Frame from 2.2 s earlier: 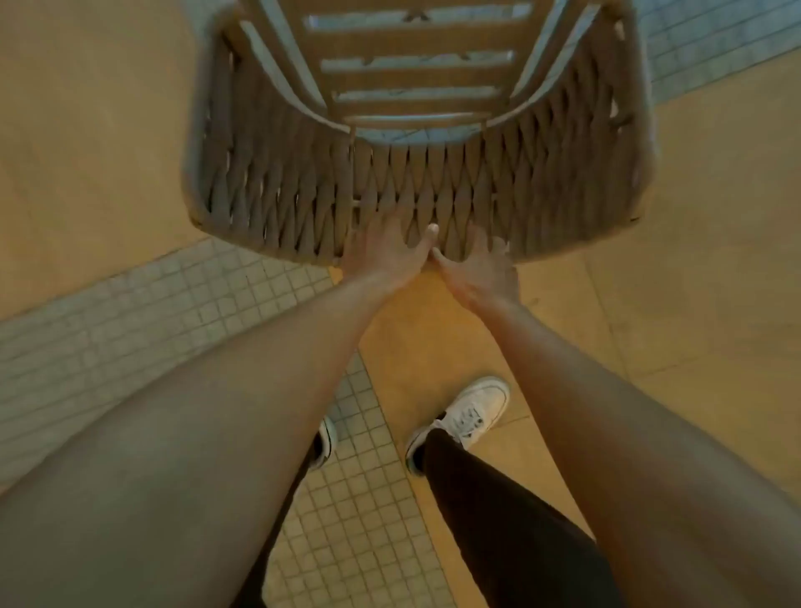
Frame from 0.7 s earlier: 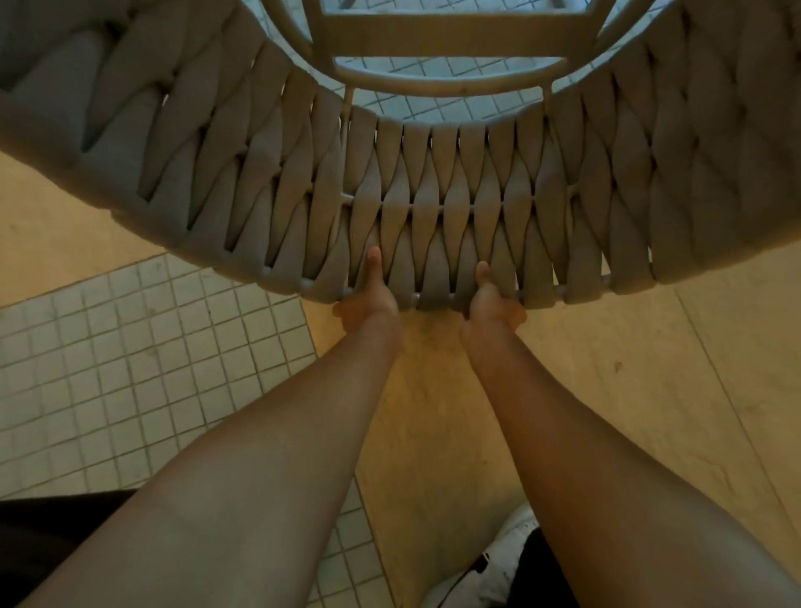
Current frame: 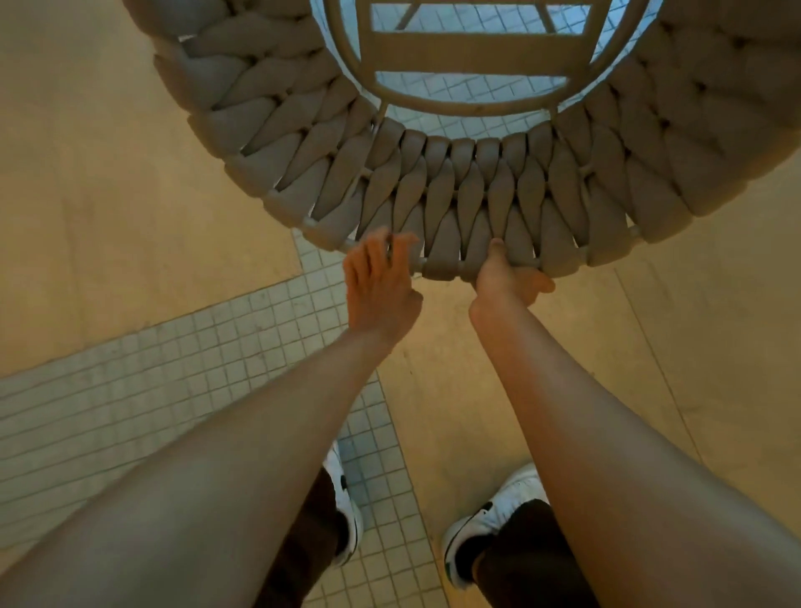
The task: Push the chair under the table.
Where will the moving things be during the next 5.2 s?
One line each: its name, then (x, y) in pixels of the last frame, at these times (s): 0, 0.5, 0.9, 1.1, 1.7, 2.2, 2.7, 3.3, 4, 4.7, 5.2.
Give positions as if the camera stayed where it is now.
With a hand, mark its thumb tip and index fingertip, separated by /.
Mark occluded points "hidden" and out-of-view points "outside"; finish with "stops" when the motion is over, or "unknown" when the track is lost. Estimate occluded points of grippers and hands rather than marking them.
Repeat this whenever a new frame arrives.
woven chair with bare slatted seat: (469, 100) (493, 45) outside outside outside outside outside outside outside outside outside
left hand: (402, 295)/(406, 241) (412, 268)/(451, 196) (371, 190)/(423, 125) (349, 142)/(404, 89) outside outside outside outside outside outside outside
right hand: (497, 238)/(526, 272) (559, 209)/(605, 252) (422, 220)/(499, 63) (435, 146)/(486, 90) outside outside outside outside outside outside outside

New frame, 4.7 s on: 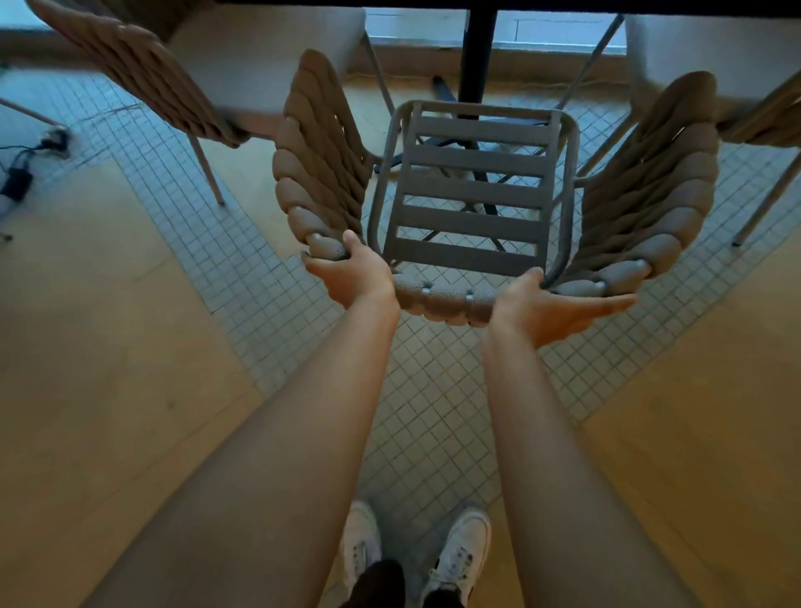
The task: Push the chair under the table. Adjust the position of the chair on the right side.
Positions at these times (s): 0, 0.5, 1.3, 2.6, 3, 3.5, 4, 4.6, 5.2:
woven chair with bare slatted seat: (473, 216) (474, 190) stops
left hand: (347, 233)/(305, 251) (366, 203)/(330, 217) (360, 216)/(324, 229) (464, 199)/(445, 184) (654, 179)/(596, 149) outside outside outside outside
right hand: (531, 276)/(635, 301) (545, 235)/(654, 243) (544, 244)/(651, 255) (555, 256)/(642, 211) outside outside outside outside outside

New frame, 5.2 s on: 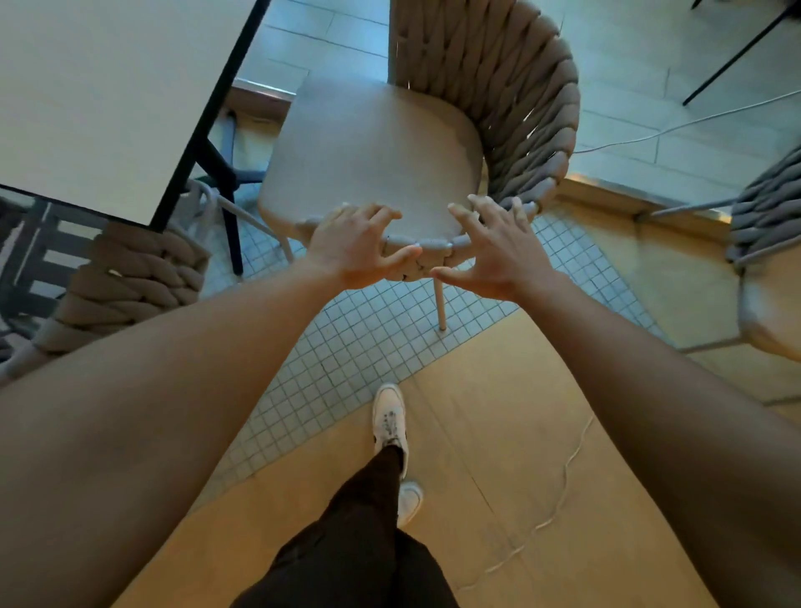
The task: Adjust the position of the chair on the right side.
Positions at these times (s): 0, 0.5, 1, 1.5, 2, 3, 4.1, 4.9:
woven chair with gray seat cushion: (413, 157) (413, 157) (409, 160) (404, 164) (384, 157) (376, 155) (363, 158) (362, 162)
left hand: (417, 247)/(396, 215) (452, 259)/(430, 222) (481, 258)/(431, 255) (470, 267)/(422, 266) (443, 243)/(400, 246) (439, 207)/(412, 226) (429, 222)/(403, 241) (426, 225)/(395, 257)
right hand: (433, 269)/(454, 203) (469, 259)/(462, 198) (505, 242)/(504, 219) (493, 247)/(503, 225) (458, 201)/(478, 203) (495, 157)/(541, 123) (484, 164)/(527, 131) (505, 134)/(538, 105)

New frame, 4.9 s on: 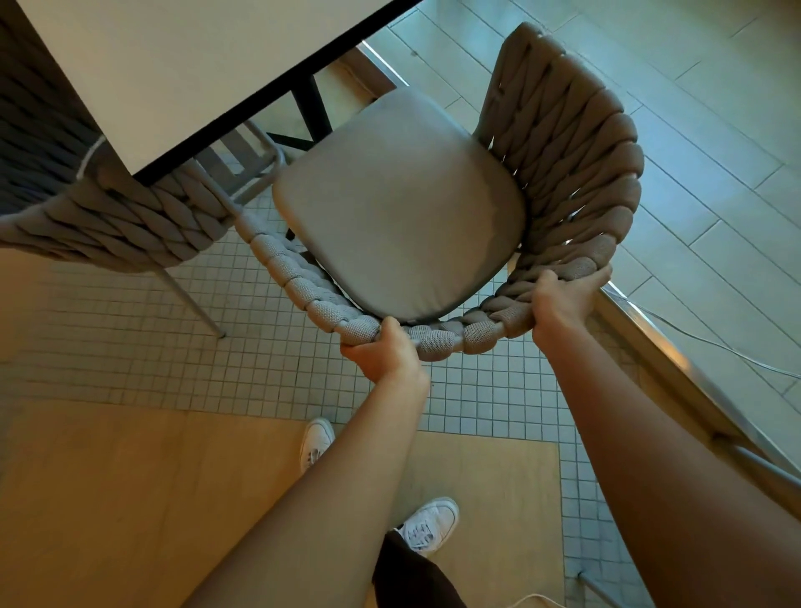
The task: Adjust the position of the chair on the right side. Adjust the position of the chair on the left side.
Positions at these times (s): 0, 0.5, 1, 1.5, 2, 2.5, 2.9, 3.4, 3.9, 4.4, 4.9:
woven chair with gray seat cushion: (436, 207) (437, 208) (437, 204) (461, 205) (461, 205) (461, 205) (461, 205) hidden hidden hidden hidden
left hand: (391, 321)/(348, 330) (423, 356)/(392, 330) (425, 357)/(390, 330) (246, 360)/(256, 301) outside outside outside outside outside outside outside
right hand: (550, 276)/(613, 267) (453, 323)/(480, 331) (459, 317)/(481, 332) (272, 346)/(316, 297) outside/(10, 276) outside outside outside outside outside outside

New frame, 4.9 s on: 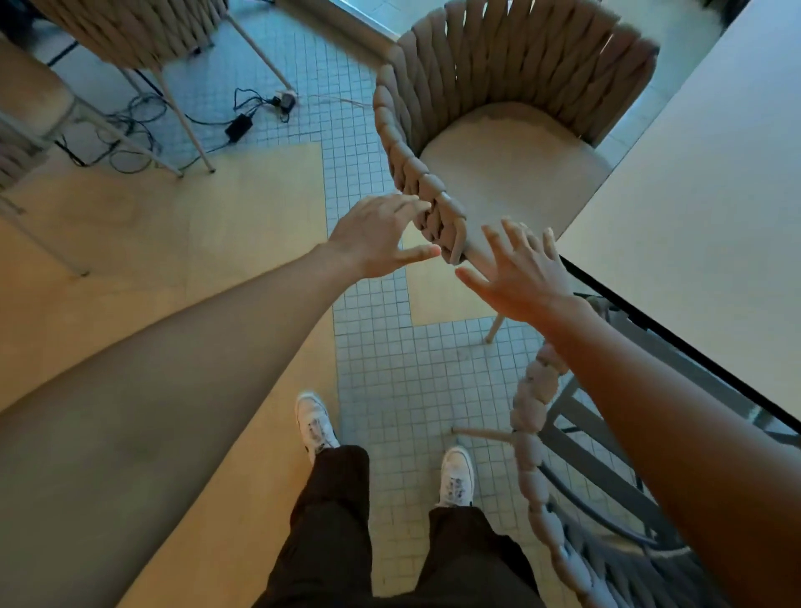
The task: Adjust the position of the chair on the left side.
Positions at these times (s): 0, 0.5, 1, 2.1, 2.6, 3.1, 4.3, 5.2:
woven chair with gray seat cushion: (501, 150) (501, 150) (501, 150) (496, 151) (498, 155) (499, 155) (505, 132) (493, 113)
left hand: (438, 249)/(425, 202) (367, 168)/(377, 129) (375, 116)/(392, 90) (374, 118)/(400, 115) (385, 143)/(404, 133) (411, 73)/(401, 57) (422, 78)/(412, 60) (432, 94)/(445, 78)
right hand: (460, 268)/(486, 227) (387, 198)/(429, 174) (390, 160)/(434, 147) (382, 144)/(406, 156) (399, 152)/(412, 182) (423, 160)/(432, 212) (436, 177)/(456, 218) (436, 162)/(474, 186)

